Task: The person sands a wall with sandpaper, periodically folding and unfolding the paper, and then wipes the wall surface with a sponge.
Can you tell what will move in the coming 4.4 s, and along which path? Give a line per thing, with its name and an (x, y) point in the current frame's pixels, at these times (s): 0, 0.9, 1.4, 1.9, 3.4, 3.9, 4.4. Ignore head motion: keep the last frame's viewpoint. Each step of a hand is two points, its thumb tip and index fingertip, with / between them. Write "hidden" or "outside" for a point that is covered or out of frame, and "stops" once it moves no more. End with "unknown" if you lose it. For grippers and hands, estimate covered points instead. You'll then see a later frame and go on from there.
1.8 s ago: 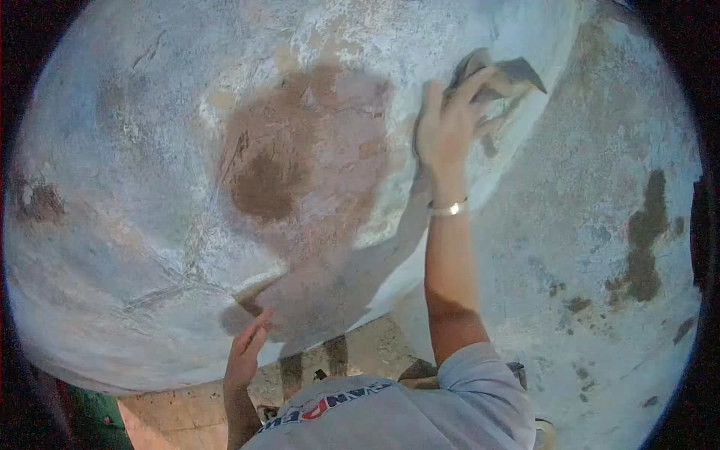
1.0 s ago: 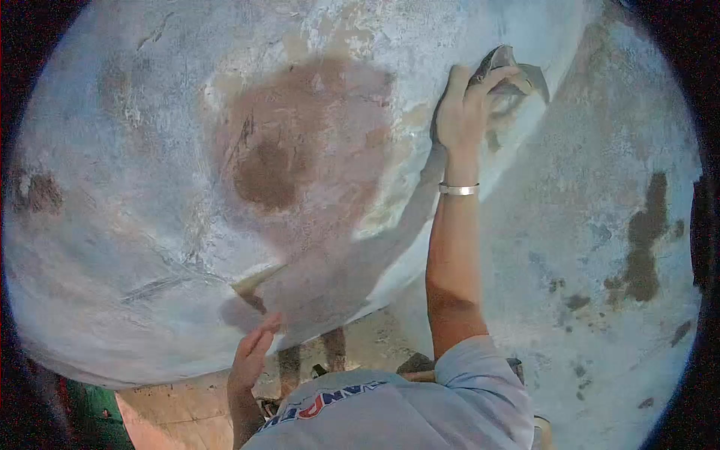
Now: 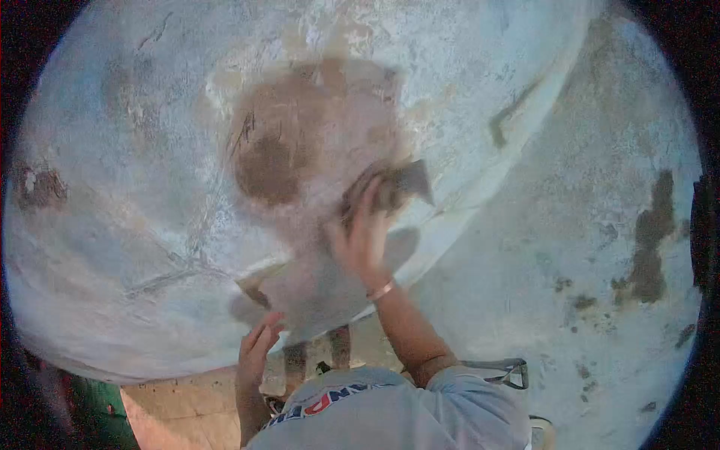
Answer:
worn dark sandpaper: (386, 189) (281, 326) (295, 325) (300, 337) (253, 351) (192, 386) (55, 304)
left hand: (268, 327)/(277, 316) (279, 327)/(267, 310) (265, 339)/(269, 317) (284, 355)/(270, 330) (238, 366)/(250, 347) (181, 406)/(186, 392) (55, 305)/(47, 305)
right hand: (334, 212)/(376, 175) (311, 320)/(300, 320) (314, 300)/(301, 304) (295, 314)/(292, 326) (272, 370)/(262, 369) (253, 356)/(248, 351) (225, 308)/(221, 307)

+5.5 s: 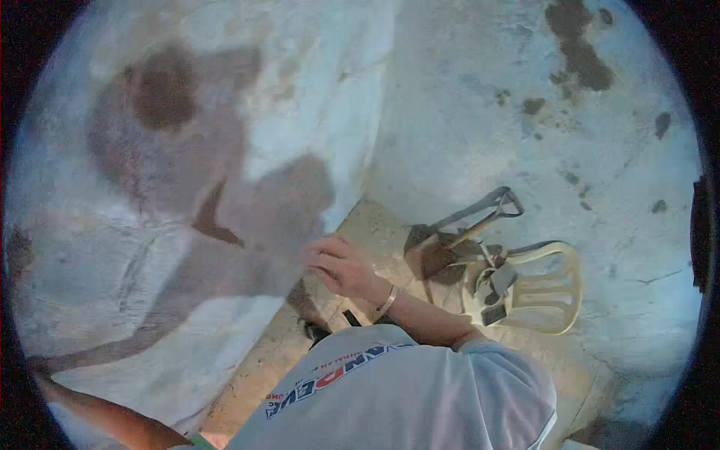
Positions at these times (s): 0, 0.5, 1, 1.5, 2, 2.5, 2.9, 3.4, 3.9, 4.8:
worn dark sandpaper: hidden (128, 268) (413, 260) (491, 278) stops
grey sandpaper with yellow backing: hidden hidden (502, 253) (502, 253) (502, 253) (507, 251) (511, 249) (451, 282) (436, 362) (453, 350)
right hand: (315, 267)/(309, 259) (467, 272)/(464, 265) (483, 335)/(481, 333) (491, 324)/(489, 325) (482, 332)/(480, 333) (489, 310)/(489, 322) (472, 294)/(477, 301) (456, 289)/(461, 291) (470, 325)/(469, 322) (464, 351)/(465, 343)

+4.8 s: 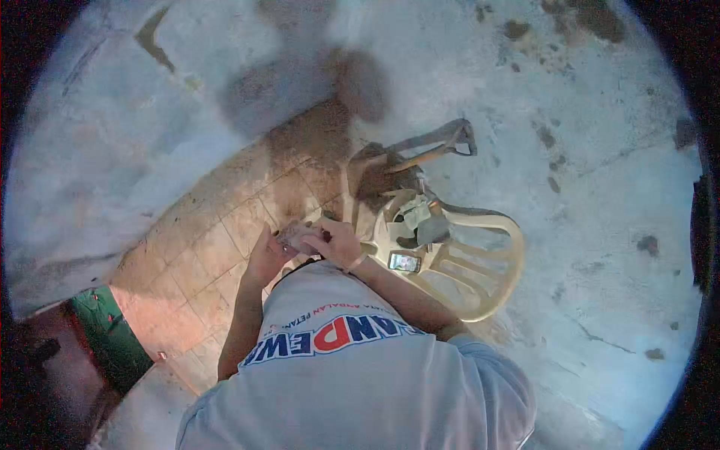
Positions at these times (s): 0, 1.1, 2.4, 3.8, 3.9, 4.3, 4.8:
grey sandpaper with yellow backing: (299, 236) (283, 183) (207, 141) hidden hidden (146, 31) (140, 61)
left hand: (273, 224)/(295, 224) (257, 187)/(257, 188) (199, 159)/(202, 150) (151, 64)/(150, 59) (126, 35)/(118, 33) (120, 50)/(128, 54) (140, 70)/(138, 66)
right hand: (306, 241)/(314, 235) (296, 165)/(303, 166) (216, 131)/(205, 129) unknown

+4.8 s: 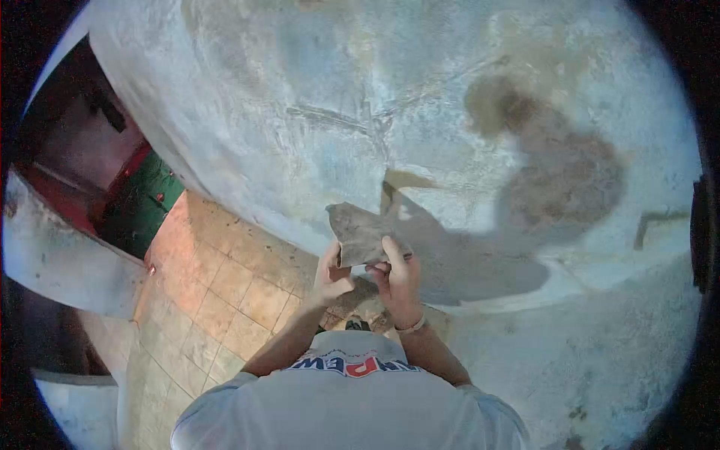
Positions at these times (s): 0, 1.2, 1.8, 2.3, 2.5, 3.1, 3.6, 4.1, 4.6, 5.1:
grey sandpaper with yellow backing: (363, 236) (351, 272) (337, 266) (327, 267) (318, 257) (266, 237) (201, 169) (156, 24) (241, 22) outside
left hand: (351, 277)/(358, 237) (328, 270)/(330, 268) (293, 263)/(324, 246) (301, 267)/(328, 243) (294, 249)/(315, 245) (273, 248)/(277, 243) (196, 170)/(205, 171) (177, 22)/(166, 18) (211, 32)/(212, 14) outside
right hand: (387, 241)/(382, 240) (364, 252)/(365, 244) (354, 245)/(355, 243) (333, 241)/(338, 237) (323, 236)/(326, 236) (249, 235)/(261, 234) (212, 133)/(210, 124) (390, 135)/(417, 133) (398, 99)/(418, 94) (392, 97)/(415, 86)

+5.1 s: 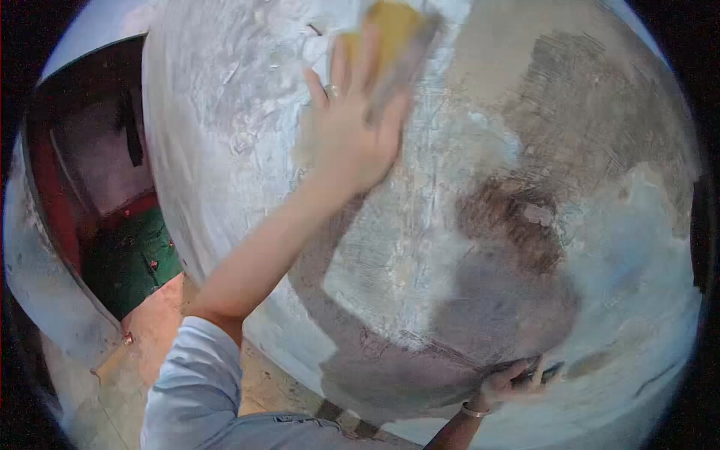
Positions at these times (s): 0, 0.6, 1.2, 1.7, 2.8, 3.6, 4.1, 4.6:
grey sandpaper with yellow backing: (388, 45) (537, 12) hidden hidden (631, 315) (423, 363) (439, 366) (426, 318)
left hand: (409, 108)/(417, 69) outside unknown
right hand: (531, 363)/(548, 354) (523, 364)/(544, 359) (570, 403)/(584, 396) (586, 426)/(593, 419) (579, 440)/(589, 434) (576, 436)/(585, 429) (538, 410)/(555, 394) (513, 352)/(545, 329)

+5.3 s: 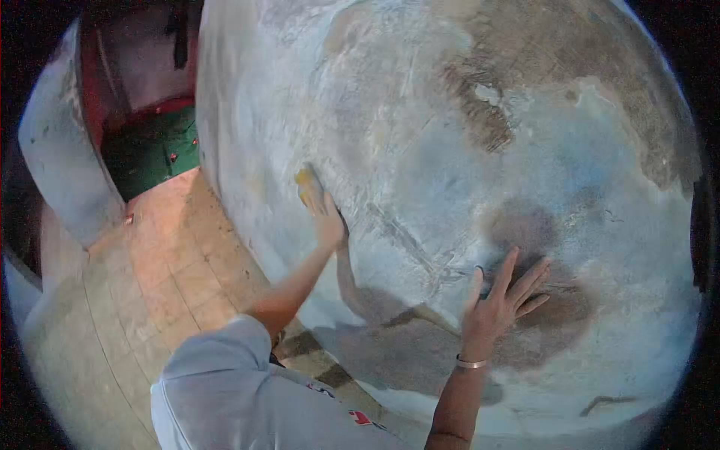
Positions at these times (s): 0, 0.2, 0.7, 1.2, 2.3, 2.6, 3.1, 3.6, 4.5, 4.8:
grey sandpaper with yellow backing: (309, 186) (315, 80) (266, 103) (308, 121) outside outside outside (348, 15) (286, 52) (255, 169)
left hand: (332, 196)/(313, 179) (348, 89)/(323, 68) (286, 105)/(268, 91) (318, 150)/(322, 125) unknown
right hand: (480, 270)/(514, 249) (479, 265)/(507, 243) (458, 216)/(493, 199) (461, 217)/(496, 199) (466, 230)/(497, 211) (464, 226)/(496, 210) (465, 256)/(488, 239) (445, 275)/(476, 256) (416, 218)/(452, 210) (416, 221)/(451, 212)

